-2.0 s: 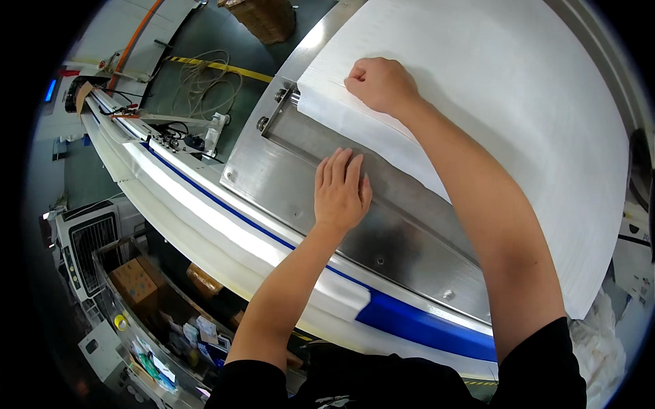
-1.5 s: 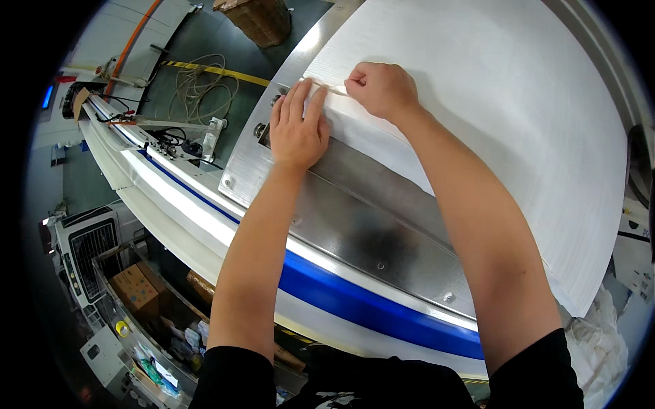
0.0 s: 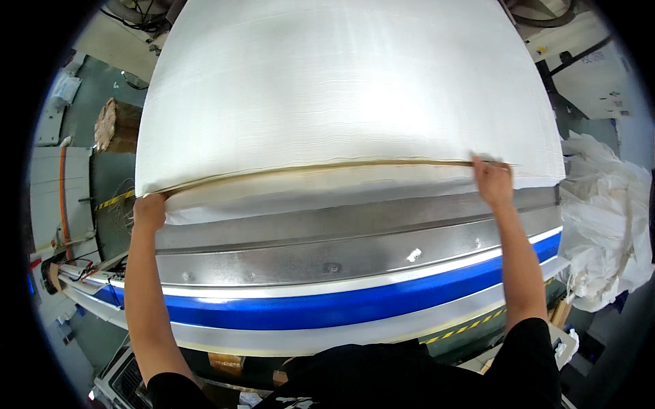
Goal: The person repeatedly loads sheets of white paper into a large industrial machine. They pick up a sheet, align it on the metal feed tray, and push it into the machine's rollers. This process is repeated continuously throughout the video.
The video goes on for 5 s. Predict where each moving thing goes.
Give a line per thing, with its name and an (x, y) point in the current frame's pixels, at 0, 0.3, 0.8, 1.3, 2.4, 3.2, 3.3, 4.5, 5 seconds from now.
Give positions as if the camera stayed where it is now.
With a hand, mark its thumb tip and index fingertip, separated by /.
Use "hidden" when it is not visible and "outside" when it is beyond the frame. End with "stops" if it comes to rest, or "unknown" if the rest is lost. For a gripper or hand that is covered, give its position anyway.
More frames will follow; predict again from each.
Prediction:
long stack of folded white paper: (333, 182) (322, 187) (393, 196) (392, 191) (352, 304) (362, 297) (357, 297) stops
left hand: (158, 209)/(160, 206) (153, 206)/(154, 205) (137, 212)/(141, 208) (118, 221)/(125, 205) (162, 305)/(160, 307) (207, 294)/(202, 286) (207, 296)/(203, 288) (228, 303)/(229, 306) (231, 300)/(231, 303)
right hand: (476, 162)/(483, 173) (520, 166)/(519, 164) (551, 186)/(547, 183) (574, 187)/(568, 181) (554, 265)/(554, 266) (500, 270)/(502, 258) (500, 269)/(503, 259) (489, 270)/(491, 274) (490, 266)/(492, 271)

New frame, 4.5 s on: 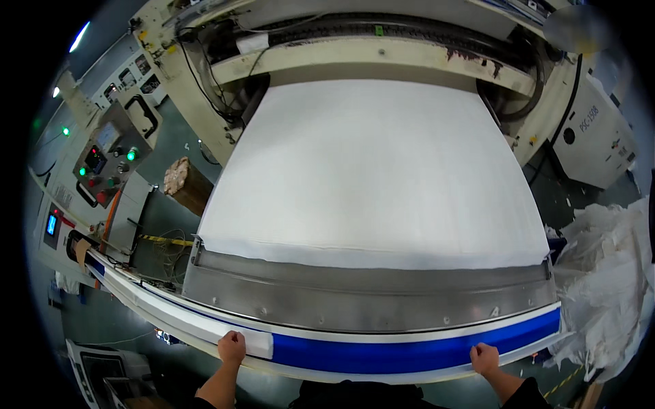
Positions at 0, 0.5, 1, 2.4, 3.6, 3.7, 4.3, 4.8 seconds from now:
left hand: (238, 335)/(238, 339) (241, 334)/(240, 337) (241, 331)/(240, 335) (245, 334)/(244, 338) (249, 277)/(240, 267) (251, 278)/(243, 268) (249, 280)/(242, 268) (218, 248)/(214, 232)
right hand: (473, 349)/(477, 353) (475, 345)/(479, 350) (474, 346)/(477, 351) (477, 345)/(480, 350) (293, 264)/(297, 264) (266, 250)/(270, 249) (227, 228)/(232, 229) (227, 226)/(232, 226)

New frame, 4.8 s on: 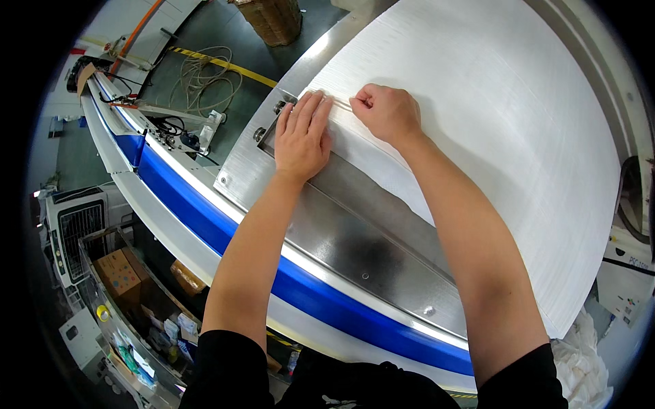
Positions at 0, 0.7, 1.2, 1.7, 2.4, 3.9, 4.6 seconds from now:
long stack of folded white paper: (394, 164) (404, 184) (451, 239) (464, 264) (479, 275) (399, 331) (341, 299)
left hand: (321, 129)/(329, 100) (314, 137)/(319, 121) (289, 131)/(309, 113) (248, 92)/(251, 87) (248, 98)/(262, 92) (234, 201)/(235, 191) (284, 209)/(283, 192)
right hand: (357, 100)/(364, 103) (358, 111)/(363, 112) (519, 278)/(516, 282) (551, 323)/(549, 325) (556, 351)/(559, 343) (491, 384)/(494, 376) (469, 364)/(468, 359)

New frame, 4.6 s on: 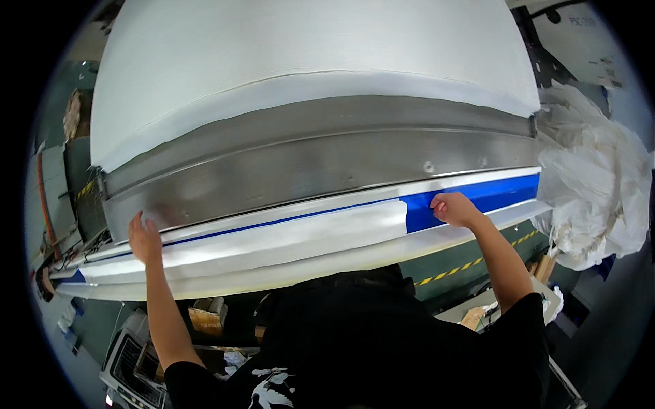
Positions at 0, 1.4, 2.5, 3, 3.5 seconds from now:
long stack of folded white paper: hidden (174, 124) (184, 128) (240, 117) (334, 106)
left hand: (146, 220)/(139, 212) (143, 173)/(130, 164) (117, 163)/(110, 156) (114, 182)/(111, 160) (103, 169)/(104, 167)
right hand: (439, 212)/(435, 207) (118, 126)/(122, 123) (118, 126)/(122, 123) (238, 96)/(255, 97) (493, 86)/(498, 102)

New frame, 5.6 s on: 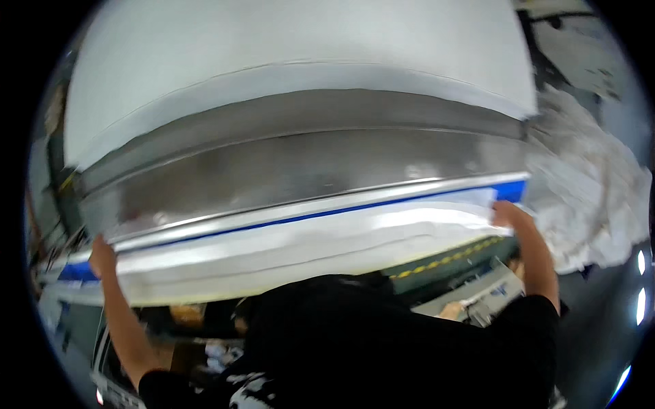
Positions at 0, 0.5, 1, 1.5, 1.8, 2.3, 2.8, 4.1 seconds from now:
long stack of folded white paper: (307, 237) (292, 229) (221, 235) (150, 246) (150, 246) (150, 246) (150, 246) hidden
long stack of folded white paper: hidden hidden hidden hidden hidden hidden (189, 99) (244, 105)
left hand: (120, 227)/(115, 217) (127, 217)/(125, 211) (130, 224)/(128, 219) (130, 167)/(121, 161) (139, 153)/(131, 147) (139, 155)/(130, 147) (108, 136)/(96, 126) (108, 161)/(105, 140)
right hand: (503, 234)/(504, 225) (446, 228)/(448, 210) (372, 249)/(368, 235) (296, 171)/(302, 167) (148, 116)/(154, 112) (113, 107)/(118, 104) (115, 103)/(119, 98) (215, 93)/(235, 91)

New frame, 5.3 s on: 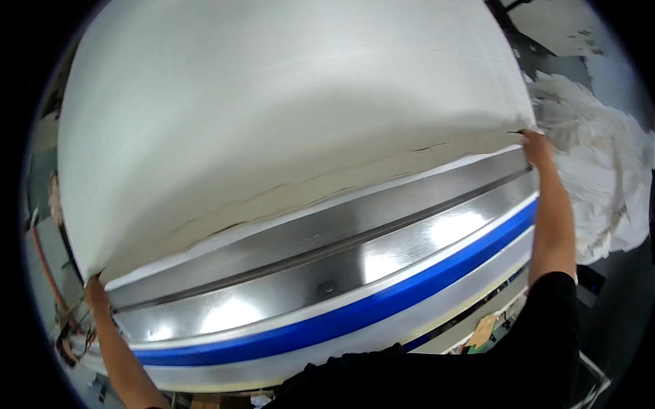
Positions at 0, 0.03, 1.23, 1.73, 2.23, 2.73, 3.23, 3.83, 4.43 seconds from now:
long stack of folded white paper: (312, 192) (309, 192) (306, 307) (332, 295) (289, 315) stops
long stack of folded white paper: hidden hidden hidden hidden hidden hidden hidden (138, 240) (165, 233)
left hand: (100, 280)/(99, 271) (101, 281)/(99, 271) (153, 355)/(151, 354) (164, 318)/(160, 313) (158, 326)/(152, 319) (144, 281)/(133, 278) (148, 283)/(137, 277) (135, 280)/(121, 276) (117, 275)/(109, 266)
right hand: (530, 144)/(526, 135) (533, 144)/(527, 134) (542, 232)/(542, 232) (501, 269)/(494, 248) (460, 269)/(456, 256) (345, 262)/(348, 255) (105, 249)/(106, 240) (101, 238)/(103, 231) (130, 253)/(135, 244)

